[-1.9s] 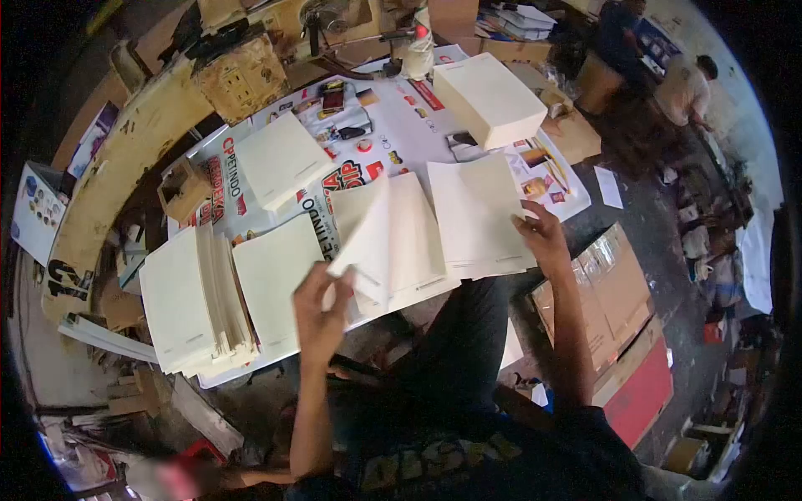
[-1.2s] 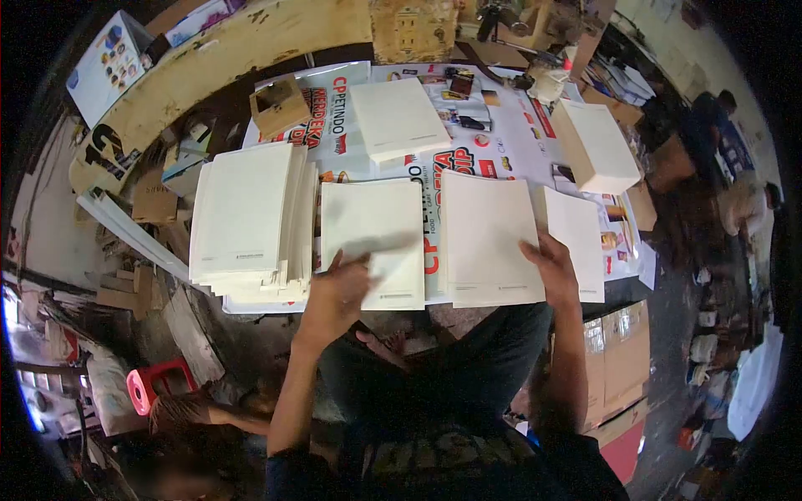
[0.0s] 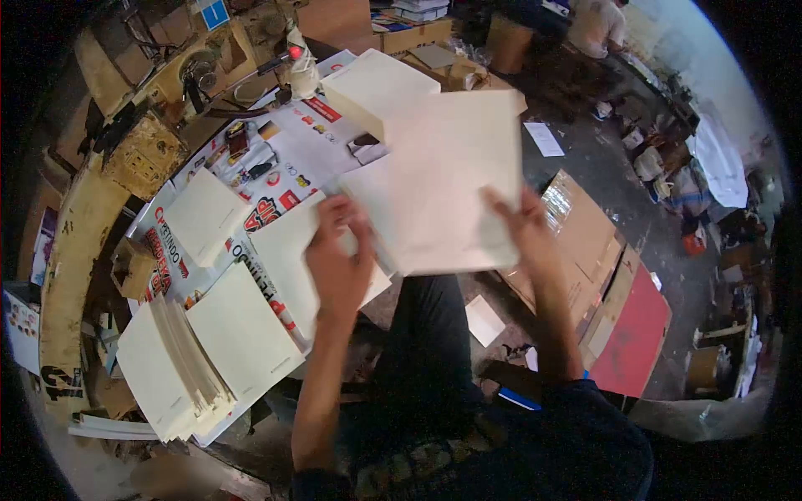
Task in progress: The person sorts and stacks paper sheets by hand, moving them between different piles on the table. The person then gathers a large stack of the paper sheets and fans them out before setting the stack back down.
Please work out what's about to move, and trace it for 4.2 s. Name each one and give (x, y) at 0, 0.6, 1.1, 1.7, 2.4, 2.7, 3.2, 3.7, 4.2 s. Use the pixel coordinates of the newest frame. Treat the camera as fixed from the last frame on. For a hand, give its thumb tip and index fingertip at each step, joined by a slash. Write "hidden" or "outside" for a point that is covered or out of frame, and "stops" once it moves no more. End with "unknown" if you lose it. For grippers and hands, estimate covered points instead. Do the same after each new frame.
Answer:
bunch of cream paper sheets: (449, 182) (483, 176) (406, 205) (310, 268) (158, 363) (149, 372) stops
bunch of cream paper sheets: hidden hidden hidden hidden hidden hidden (406, 204) (362, 225) (300, 272)
left hand: (369, 216)/(349, 200) (418, 230)/(402, 231) (307, 299)/(300, 306) (200, 385)/(206, 386) (145, 399)/(137, 389) (149, 391)/(134, 390) (376, 298)/(348, 280) (278, 359)/(252, 339) (266, 377)/(251, 370)
right hand: (487, 193)/(486, 186) (511, 182)/(504, 171) (424, 194)/(420, 190) (323, 260)/(321, 243) (238, 349)/(231, 337) (378, 227)/(381, 208) (448, 202)/(454, 182) (390, 223)/(389, 204) (319, 263)/(316, 250)

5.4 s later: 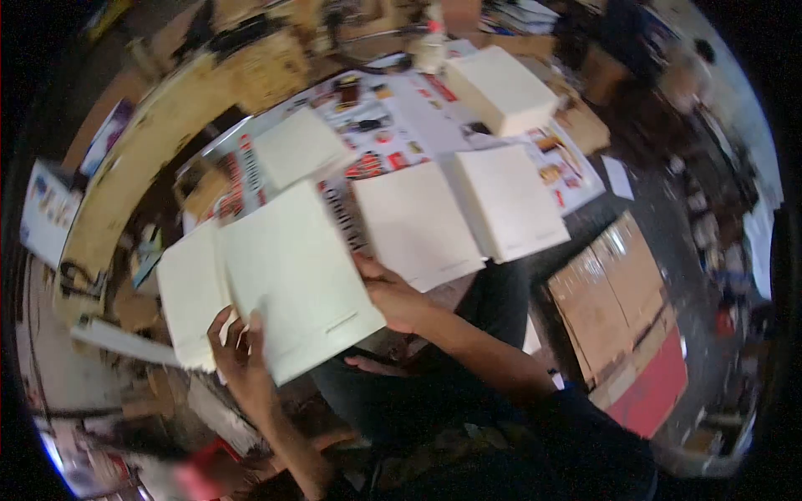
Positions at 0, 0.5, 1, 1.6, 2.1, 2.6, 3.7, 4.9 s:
bunch of cream paper sheets: (298, 278) (518, 219) (620, 193) (518, 199) (417, 228) (326, 264) (208, 292) hidden
left hand: (256, 320)/(235, 308) (473, 224)/(457, 207) (544, 225)/(533, 214) (441, 257)/(431, 247) (336, 316)/(318, 288) (252, 316)/(257, 303) (337, 248)/(323, 216) (295, 319)/(292, 321)
right hand: (339, 285)/(323, 257) (553, 238)/(545, 228) (640, 208)/(635, 200) (547, 189)/(537, 186) (460, 202)/(450, 203) (351, 260)/(353, 245) (563, 185)/(562, 165) (452, 214)/(456, 204)

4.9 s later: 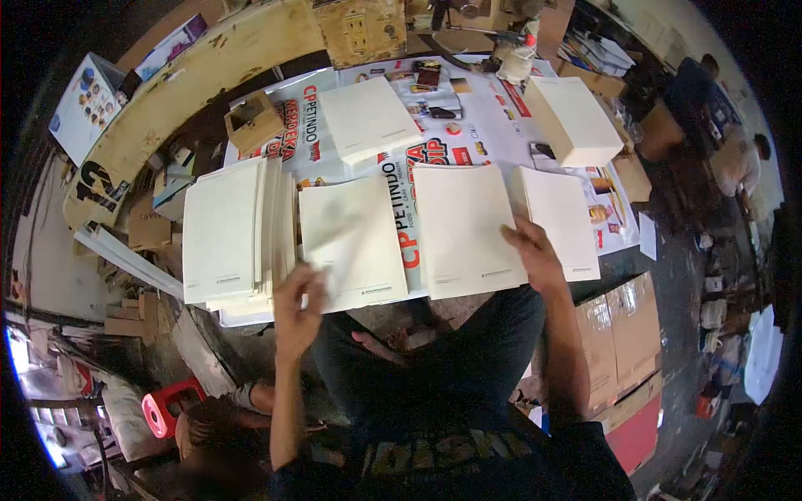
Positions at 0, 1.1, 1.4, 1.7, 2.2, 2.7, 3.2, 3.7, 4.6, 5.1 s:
bunch of cream paper sheets: (469, 230) (345, 239) (347, 244) (347, 248) (366, 212) (690, 256) (611, 241) (556, 225) (460, 208) (350, 239)
left hand: (326, 282)/(321, 283) (308, 262)/(300, 256) (303, 267)/(294, 253) (304, 261)/(299, 249) (380, 250)/(362, 214) (587, 276)/(584, 255) (562, 272)/(554, 246) (441, 256)/(427, 248) (286, 292)/(291, 285) (296, 278)/(287, 261)
right hand: (505, 224)/(508, 216) (383, 243)/(381, 224) (383, 231)/(374, 227) (378, 243)/(371, 239) (458, 259)/(457, 230) (685, 286)/(685, 272) (627, 255)/(624, 244) (583, 236)/(578, 221) (488, 217)/(489, 196) (382, 257)/(374, 227)

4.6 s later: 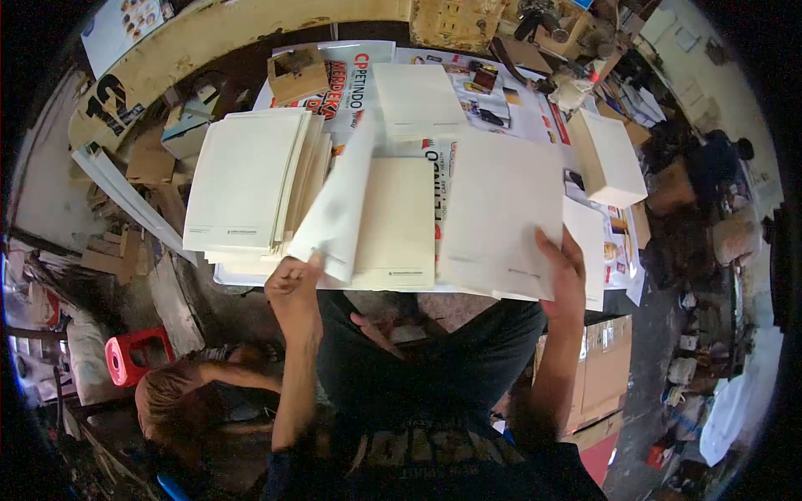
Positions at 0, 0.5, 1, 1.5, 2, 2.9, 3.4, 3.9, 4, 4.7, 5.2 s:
bunch of cream paper sheets: (504, 214) (379, 217) (239, 174) stops
bunch of cream paper sheets: hidden hidden hidden (588, 258) (561, 248) (471, 213) (376, 247) (611, 284) (663, 309) (673, 304) (596, 266)
left hand: (309, 259)/(315, 253) (324, 246)/(319, 226) (217, 180)/(194, 166) (524, 297)/(522, 276) (457, 290)/(446, 258) (309, 250)/(318, 237) (369, 259)/(345, 225) (578, 253)/(570, 229) (595, 285)/(599, 250) (591, 309)/(585, 286) (529, 297)/(533, 259)
right hand: (536, 231)/(536, 211) (422, 244)/(418, 212) (589, 262)/(605, 253) (609, 273)/(621, 263) (586, 269)/(586, 252) (505, 226)/(512, 212) (452, 249)/(432, 219) (618, 317)/(613, 307) (654, 333)/(652, 325) (672, 320)/(670, 311) (622, 273)/(612, 268)

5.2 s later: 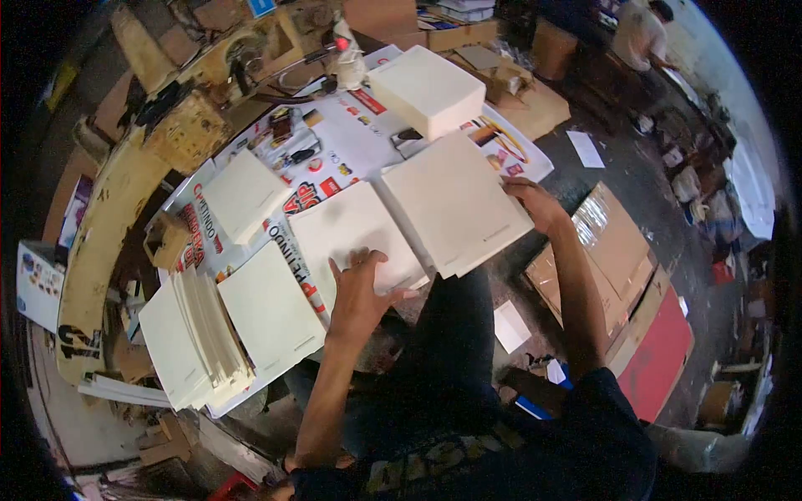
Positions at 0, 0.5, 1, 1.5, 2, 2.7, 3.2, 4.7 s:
bunch of cream paper sheets: (459, 203) (386, 222) (325, 266) (244, 312) (172, 344) stops
bunch of cream paper sheets: hidden hidden hidden hidden hidden (452, 204) (407, 221) (290, 289)
left hand: (405, 287)/(380, 255) (306, 343)/(283, 317) (216, 369)/(224, 351) (210, 361)/(200, 351) (155, 356)/(139, 356) (394, 287)/(380, 278) (310, 341)/(279, 303) (279, 315)/(243, 285)
right hand: (500, 182)/(492, 183) (414, 217)/(408, 201) (333, 262)/(337, 246) (278, 318)/(269, 294) (485, 204)/(497, 184) (504, 184)/(507, 174) (448, 216)/(447, 196) (364, 259)/(340, 261)

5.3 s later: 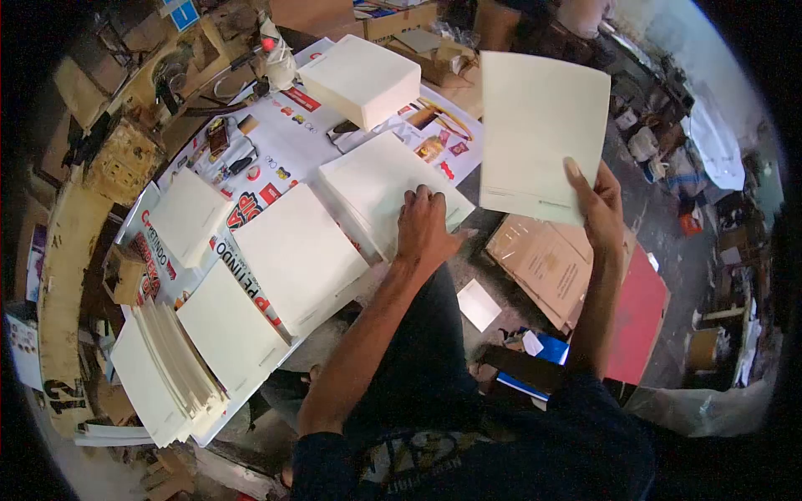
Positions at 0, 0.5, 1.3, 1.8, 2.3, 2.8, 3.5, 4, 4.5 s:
bunch of cream paper sheets: (543, 138) (448, 168) (300, 251) (250, 305) (163, 359) (140, 381) stops
bunch of cream paper sheets: hidden hidden hidden hidden hidden hidden (361, 205) (298, 258) (219, 342)
left hand: (453, 219)/(440, 207) (382, 268)/(354, 253) (258, 364)/(231, 336) (198, 398)/(194, 384) (144, 410)/(132, 404) (140, 370)/(118, 371) (266, 337)/(247, 323) (201, 383)/(198, 376) (194, 367)/(175, 359)
right hand: (572, 161)/(567, 147) (481, 168)/(477, 163) (330, 232)/(328, 221) (254, 299)/(257, 275) (229, 346)/(220, 331) (438, 190)/(444, 168) (412, 208)/(408, 191) (329, 242)/(335, 234) (243, 336)/(231, 321)

